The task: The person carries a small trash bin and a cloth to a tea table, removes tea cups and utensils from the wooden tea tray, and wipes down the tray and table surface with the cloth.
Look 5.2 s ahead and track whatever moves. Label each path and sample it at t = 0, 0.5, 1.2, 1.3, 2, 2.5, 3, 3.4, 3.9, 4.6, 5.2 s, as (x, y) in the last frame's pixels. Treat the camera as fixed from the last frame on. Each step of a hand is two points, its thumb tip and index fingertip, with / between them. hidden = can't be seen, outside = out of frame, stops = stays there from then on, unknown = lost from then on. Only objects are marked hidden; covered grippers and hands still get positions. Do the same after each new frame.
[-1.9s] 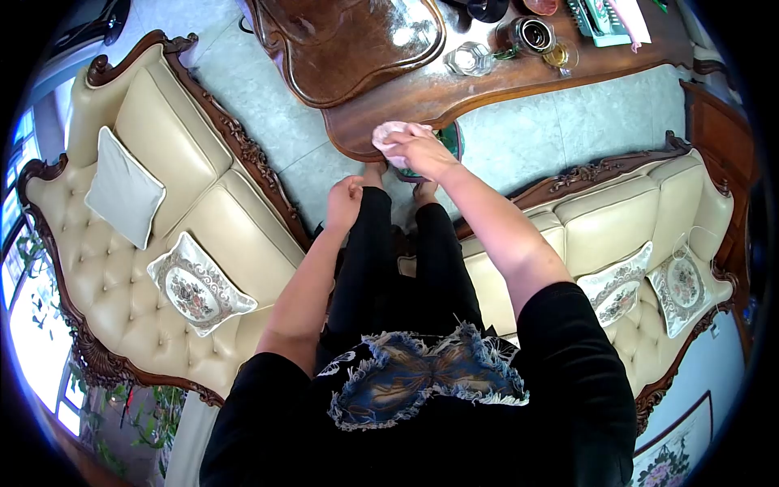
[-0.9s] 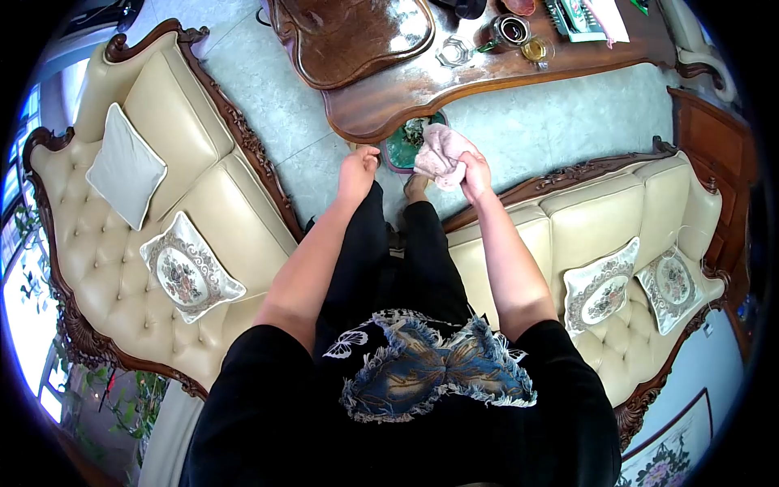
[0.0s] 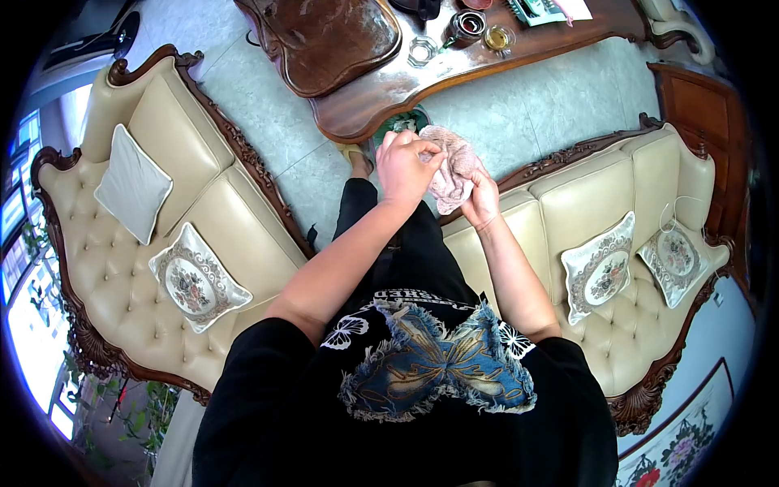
pink cloth: (452, 166) (451, 167) (470, 178) (468, 180) (445, 179) (440, 177) (438, 178) (435, 177) (434, 176) (434, 170) (432, 166)
left hand: (444, 160)/(436, 154) (433, 145)/(432, 143) (407, 141)/(403, 142) (400, 141)/(396, 143) (394, 159)/(387, 153) (422, 154)/(419, 145) (421, 162)/(422, 154) (414, 154)/(414, 150) (397, 150)/(395, 146) (421, 159)/(423, 150) (415, 152)/(413, 148)
right hand: (463, 171)/(457, 147) (467, 168)/(460, 148) (485, 181)/(482, 163) (483, 184)/(480, 166) (460, 182)/(456, 168) (458, 175)/(442, 166) (452, 174)/(439, 164) (449, 176)/(438, 164) (449, 177)/(440, 163) (448, 167)/(431, 157) (440, 162)/(433, 154)

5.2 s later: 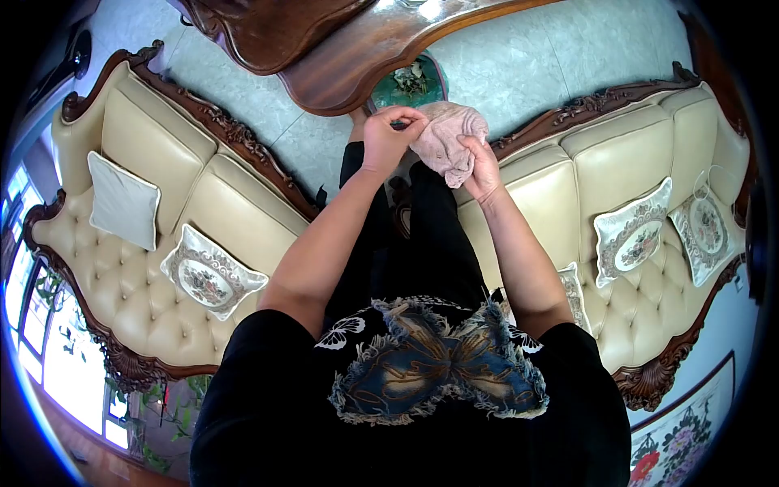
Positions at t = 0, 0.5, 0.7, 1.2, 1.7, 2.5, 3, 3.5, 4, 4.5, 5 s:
pink cloth: (449, 141) (456, 132) (452, 134) (433, 116) (431, 129) (472, 157) (461, 153) (268, 149) (237, 49) (266, 7) (266, 7)
left hand: (425, 128)/(422, 122) (447, 134)/(443, 125) (431, 120)/(425, 118) (406, 118)/(395, 102) (407, 110)/(395, 102) (345, 171)/(331, 142) (218, 192)/(205, 175) (107, 193)/(107, 184) (97, 153)/(100, 143) (80, 130)/(86, 122) (69, 114)/(75, 108)
right hand: (460, 137)/(449, 123) (460, 132)/(453, 118) (459, 131)/(455, 118) (440, 115)/(446, 97) (436, 132)/(436, 111) (493, 164)/(477, 142) (490, 156)/(465, 130) (265, 146)/(270, 129) (231, 37)/(242, 27) outside outside

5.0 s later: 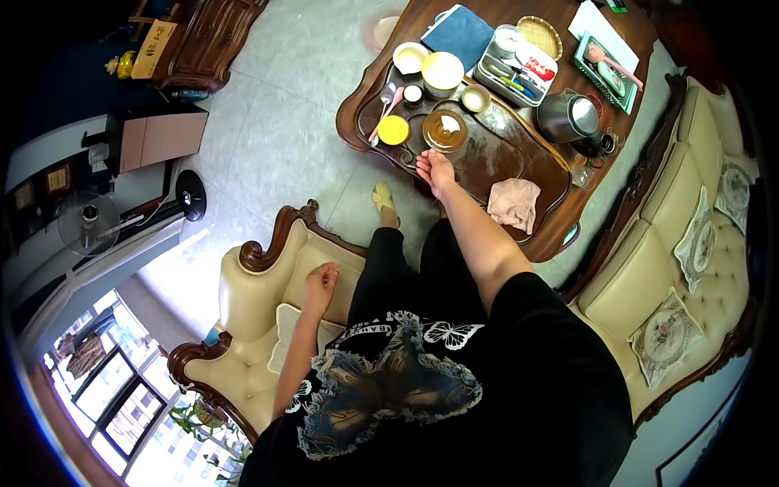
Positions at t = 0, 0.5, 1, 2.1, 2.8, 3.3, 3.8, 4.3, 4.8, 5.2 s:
pink cloth: (514, 203) (514, 203) (514, 203) (514, 203) (514, 203) (517, 197) (465, 142) (402, 131) (432, 127) (476, 173)
glass pitcher of tea: (444, 130) (460, 145) (508, 175) (579, 215) stops
honey jar with yellow lid: (393, 130) (393, 130) (393, 130) (393, 130) (393, 130) (393, 131) (379, 137) (356, 154) (368, 146) (390, 143)
left hand: (335, 273)/(337, 268) (319, 244)/(321, 239) (343, 236)/(347, 232) (451, 230)/(453, 226) (422, 202)/(408, 173) (414, 143)/(383, 122) (397, 142)/(374, 121) (374, 162)/(354, 137) (386, 157)/(365, 131) (405, 155)/(388, 128)
right hand: (428, 151)/(421, 155) (463, 166)/(457, 176) (504, 200)/(494, 204) (566, 231)/(560, 229) (537, 227)/(555, 218) (504, 205)/(517, 184) (467, 154)/(471, 132) (398, 150)/(399, 125) (436, 141)/(431, 121) (481, 190)/(468, 174)

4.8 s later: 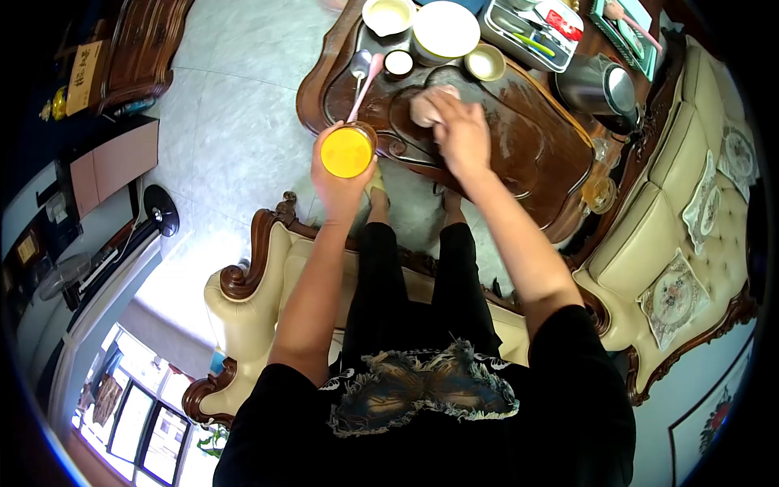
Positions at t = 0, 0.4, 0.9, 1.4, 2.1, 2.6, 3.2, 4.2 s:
pink cloth: (433, 106) (490, 158) (433, 100) (476, 117) (543, 175) (520, 96) (551, 202) (541, 230)
honey jar with yellow lid: (348, 151) (378, 142) (402, 139) (419, 132) (445, 134) (445, 136) (443, 137) (440, 129)
left hand: (375, 159)/(340, 128) (402, 153)/(374, 119) (424, 154)/(401, 118) (436, 148)/(420, 111) (457, 149)/(446, 112) (458, 153)/(447, 112) (457, 154)/(444, 112) (437, 197)/(406, 166)
right hand: (441, 125)/(432, 98) (498, 179)/(482, 160) (442, 129)/(435, 97) (465, 131)/(477, 105) (534, 192)/(545, 166) (516, 112)/(515, 84) (538, 217)/(556, 196) (530, 240)/(536, 232)

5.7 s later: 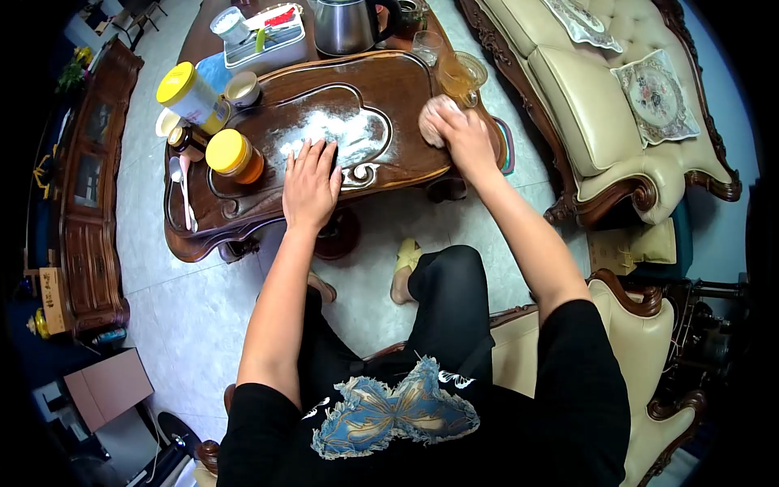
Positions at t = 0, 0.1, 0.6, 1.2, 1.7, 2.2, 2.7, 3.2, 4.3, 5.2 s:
pink cloth: (437, 119) (431, 109) (407, 85) (329, 67) (396, 80) (477, 131) (411, 102) (309, 183) (239, 217) (379, 161)
left hand: (340, 169)/(331, 143) (338, 168)/(330, 142) (334, 169)/(325, 144) (329, 172)/(325, 153) (329, 172)/(326, 153) (328, 173)/(325, 155) (327, 173)/(323, 152) (281, 212)/(267, 195) (224, 239)/(216, 230) (224, 237)/(220, 227)
right hand: (448, 133)/(431, 117) (443, 121)/(426, 105) (403, 92)/(400, 68) (332, 86)/(318, 69) (398, 84)/(407, 78) (479, 139)/(474, 122) (406, 118)/(400, 96) (287, 198)/(276, 174) (243, 221)/(233, 203) (395, 172)/(382, 147)

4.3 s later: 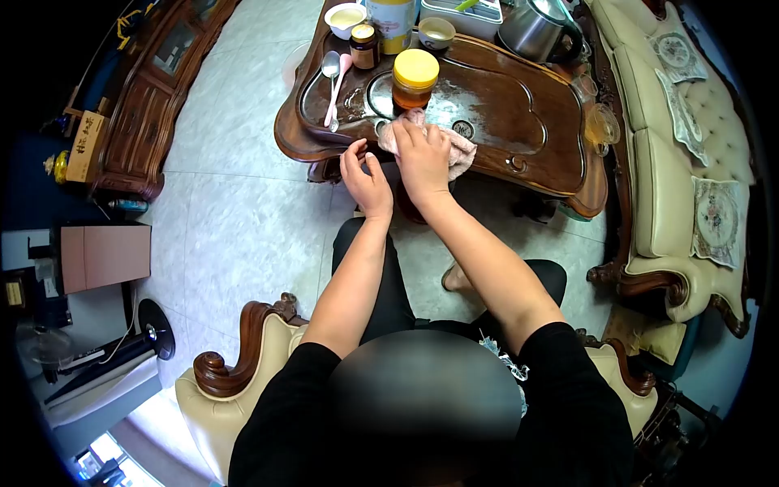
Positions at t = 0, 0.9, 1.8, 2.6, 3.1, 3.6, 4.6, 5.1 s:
pink cloth: (426, 141) (544, 163) (552, 140) (537, 135) (542, 143) (542, 143) (530, 136) (394, 79)
honey jar with yellow lid: (415, 78) (415, 78) (415, 78) (415, 78) (416, 77) (456, 69) (528, 81) (528, 81)
right hand: (401, 147)/(400, 125) (540, 177)/(544, 153) (545, 151)/(548, 129) (536, 156)/(528, 138) (394, 104)/(425, 49) (436, 84)/(451, 51) (538, 163)/(545, 134) (406, 103)/(396, 75)

